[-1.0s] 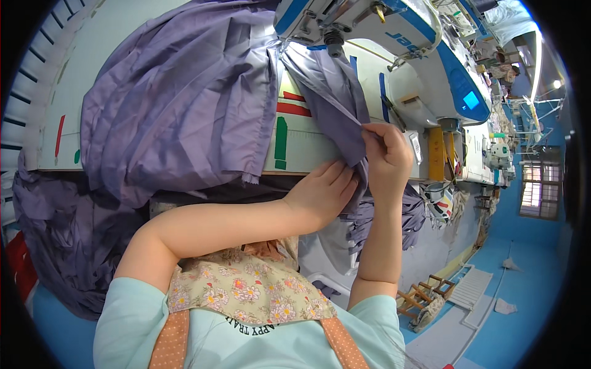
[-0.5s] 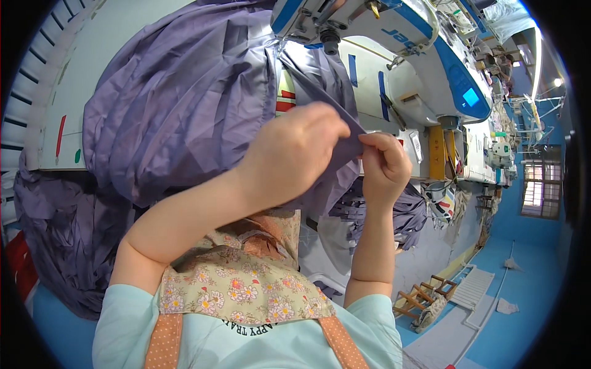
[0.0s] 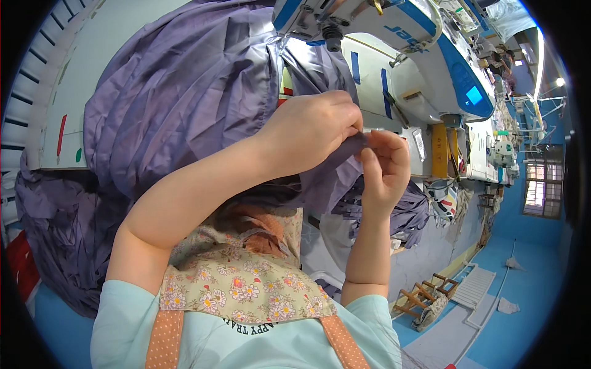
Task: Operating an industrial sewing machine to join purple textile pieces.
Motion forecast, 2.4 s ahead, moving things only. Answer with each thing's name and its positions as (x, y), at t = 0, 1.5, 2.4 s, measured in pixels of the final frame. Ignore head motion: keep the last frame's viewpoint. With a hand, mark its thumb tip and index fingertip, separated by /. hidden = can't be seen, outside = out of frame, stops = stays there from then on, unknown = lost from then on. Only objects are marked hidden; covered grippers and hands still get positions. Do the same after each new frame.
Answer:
purple pleated garment: (226, 100) (223, 108) (221, 111)
left hand: (349, 132)/(349, 128) (239, 176)/(251, 160) (240, 175)/(247, 163)
right hand: (357, 150)/(367, 134) (278, 181)/(274, 170) (269, 177)/(263, 163)

